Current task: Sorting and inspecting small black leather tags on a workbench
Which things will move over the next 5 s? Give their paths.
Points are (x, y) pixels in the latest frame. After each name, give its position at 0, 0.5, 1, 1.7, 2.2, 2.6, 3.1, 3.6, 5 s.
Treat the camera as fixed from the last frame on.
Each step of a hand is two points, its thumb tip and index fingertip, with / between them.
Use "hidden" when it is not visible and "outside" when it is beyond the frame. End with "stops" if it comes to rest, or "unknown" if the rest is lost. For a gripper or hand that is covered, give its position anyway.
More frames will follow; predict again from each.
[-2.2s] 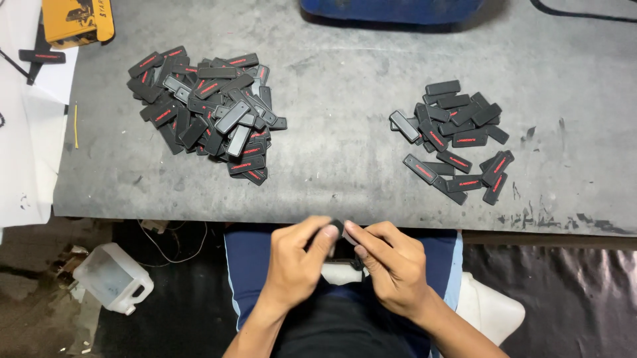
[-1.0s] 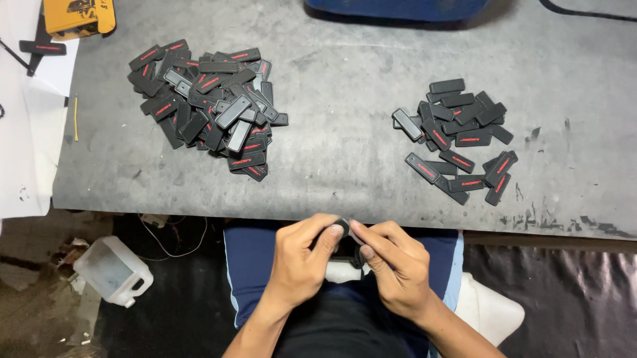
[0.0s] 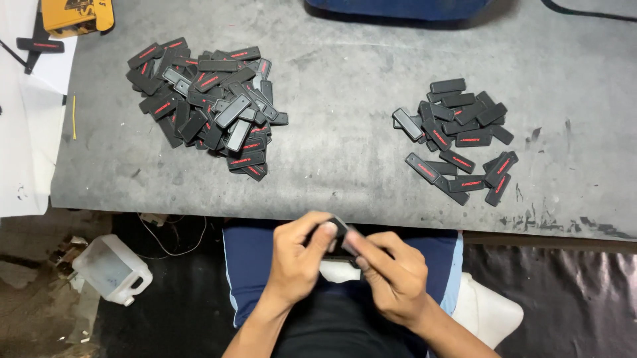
black tag with red logo: (335, 232) (345, 243) (327, 226) (338, 244) (337, 247) (333, 261) (331, 262) (337, 258) (339, 239)
small piece of sandpaper: (349, 245) (389, 232) (335, 245) (334, 269) (332, 275) (349, 239) (346, 236) (357, 200) (354, 241)
left hand: (332, 224)/(340, 231) (356, 247)/(355, 236) (317, 200)/(318, 225) (339, 217)/(335, 241) (341, 219)/(334, 243) (340, 223)/(350, 241) (338, 222)/(342, 246) (340, 224)/(342, 249) (340, 237)/(345, 239)
right hand: (362, 257)/(354, 237) (365, 242)/(384, 198) (338, 279)/(339, 249) (351, 292)/(325, 267) (348, 299)/(323, 276) (357, 255)/(343, 232) (365, 251)/(343, 231) (368, 204)/(357, 188) (363, 254)/(355, 228)

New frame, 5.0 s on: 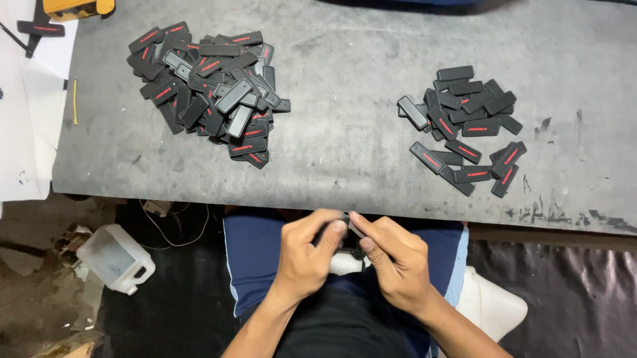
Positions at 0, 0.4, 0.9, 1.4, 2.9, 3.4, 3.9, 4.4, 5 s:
black tag with red logo: (340, 225) (343, 229) (336, 232) (343, 244) (225, 110) stops
black tag with red logo: (427, 158) (427, 158) (427, 158) (427, 158) (346, 201) (335, 229) (335, 235) (334, 235) (335, 225)
small piece of sandpaper: (355, 228) (352, 225) (388, 225) (376, 225) (370, 217) (343, 223) (348, 216) (348, 212) (331, 248)
left hand: (341, 224)/(347, 226) (346, 227)/(352, 225) (329, 228)/(339, 231) (349, 242)/(348, 244) (335, 178)/(346, 190) (337, 195)/(349, 218) (344, 197)/(350, 224) (341, 197)/(348, 222) (341, 195)/(340, 221)
right hand: (365, 241)/(357, 215) (363, 241)/(353, 215) (376, 238)/(380, 191) (360, 246)/(379, 191) (354, 222)/(370, 193) (346, 243)/(336, 226) (352, 242)/(342, 221) (359, 238)/(344, 213) (349, 276)/(324, 250)

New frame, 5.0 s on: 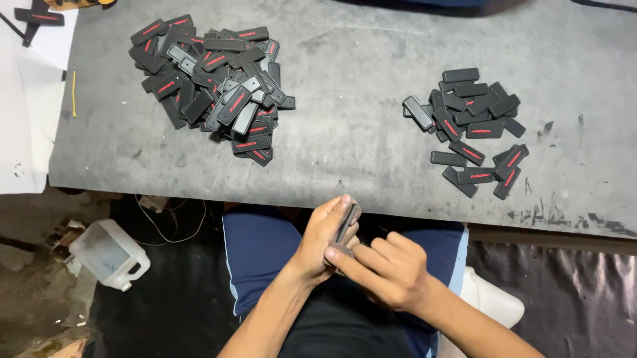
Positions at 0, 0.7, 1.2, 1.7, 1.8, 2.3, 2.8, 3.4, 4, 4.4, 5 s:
black tag with red logo: (344, 226) (347, 228) (347, 236) (348, 231) (346, 232) (347, 239) (354, 228) (343, 220) (353, 228) (342, 218) (347, 234)
small piece of sandpaper: (339, 249) (348, 235) (354, 232) (353, 239) (344, 257) (391, 186) (359, 223) (359, 228) (358, 222) (357, 229) (354, 229)
left hand: (347, 195)/(345, 221) (351, 198)/(356, 228) (352, 199)/(361, 227) (351, 198)/(357, 228) (350, 201)/(354, 227) (343, 205)/(354, 234) (357, 230)/(363, 230) (340, 217)/(345, 223) (357, 229)/(356, 237) (340, 214)/(346, 224) (353, 238)/(356, 253)
right hand: (358, 278)/(332, 251) (361, 263)/(339, 236) (368, 262)/(347, 234) (368, 283)/(344, 240) (355, 270)/(337, 254) (399, 195)/(391, 176) (372, 232)/(359, 213) (369, 240)/(360, 217) (371, 235)/(359, 215) (369, 241)/(359, 222) (372, 236)/(354, 225)

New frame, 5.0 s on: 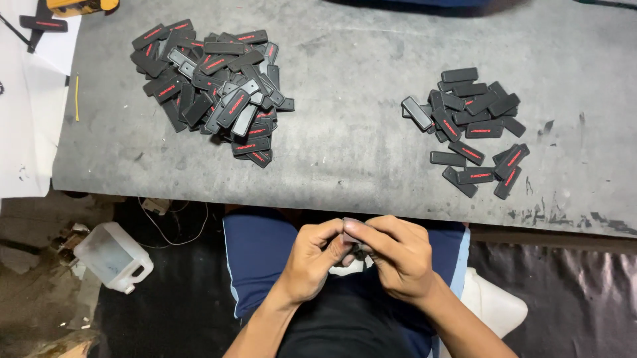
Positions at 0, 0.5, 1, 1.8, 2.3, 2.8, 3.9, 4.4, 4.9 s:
black tag with red logo: (345, 234) (348, 240) (342, 237) (334, 229) (337, 230) (337, 248) (343, 241) (343, 237) (342, 253)
small piece of sandpaper: (351, 229) (355, 235) (391, 226) (334, 251) (334, 253) (353, 223) (336, 268) (339, 259) (357, 212)
left hand: (351, 238)/(355, 253) (349, 240)/(356, 252) (356, 240)/(354, 224) (334, 206)/(332, 228) (341, 207)/(335, 230) (342, 213)/(350, 232) (349, 215)/(339, 239) (347, 215)/(339, 239) (347, 224)/(355, 240)
right hand: (370, 236)/(352, 225) (377, 241)/(354, 233) (372, 235)/(384, 196) (351, 276)/(324, 252) (351, 274)/(324, 253) (362, 239)/(353, 218) (345, 282)/(328, 270) (347, 275)/(332, 260) (368, 222)/(355, 205)

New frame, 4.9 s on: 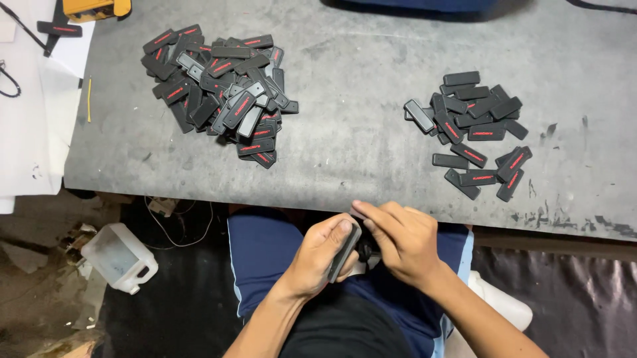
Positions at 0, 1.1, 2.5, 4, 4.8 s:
black tag with red logo: (343, 252) (353, 236) (352, 232) (348, 239) (329, 233)
small piece of sandpaper: (358, 212) (356, 229) (360, 228) (393, 230) (335, 241)
left hand: (348, 223)/(356, 239) (356, 235)/(351, 248) (351, 231)/(358, 231) (359, 239)/(359, 235) (323, 205)/(330, 231)
right hand: (369, 221)/(357, 204) (367, 240)/(356, 218) (368, 243)/(360, 216) (366, 240)/(392, 194) (345, 256)/(333, 238)

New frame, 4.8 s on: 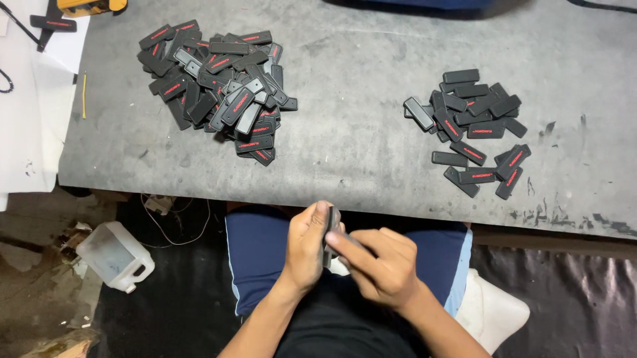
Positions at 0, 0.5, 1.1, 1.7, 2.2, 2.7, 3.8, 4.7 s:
black tag with red logo: (328, 232) (312, 216) (234, 84) stops
glossy dark tag: (419, 113) (419, 113) (419, 113) (418, 112) (341, 186) (330, 211) (334, 229) (331, 239)
small piece of sandpaper: (335, 240) (346, 227) (305, 128) (425, 119) (365, 196) (333, 229) (339, 229) (343, 211)
left hand: (322, 204)/(330, 229) (299, 195)/(312, 206) (260, 190)/(275, 200) (307, 188)/(314, 206) (328, 169)/(344, 178) (327, 186)/(328, 212) (338, 200)/(351, 219) (340, 199)/(349, 221)
right hand: (345, 254)/(333, 237) (323, 238)/(339, 192) (290, 132)/(302, 104) (423, 130)/(433, 97) (350, 211)/(360, 174) (346, 243)/(334, 226) (356, 252)/(333, 232) (368, 220)/(345, 203)

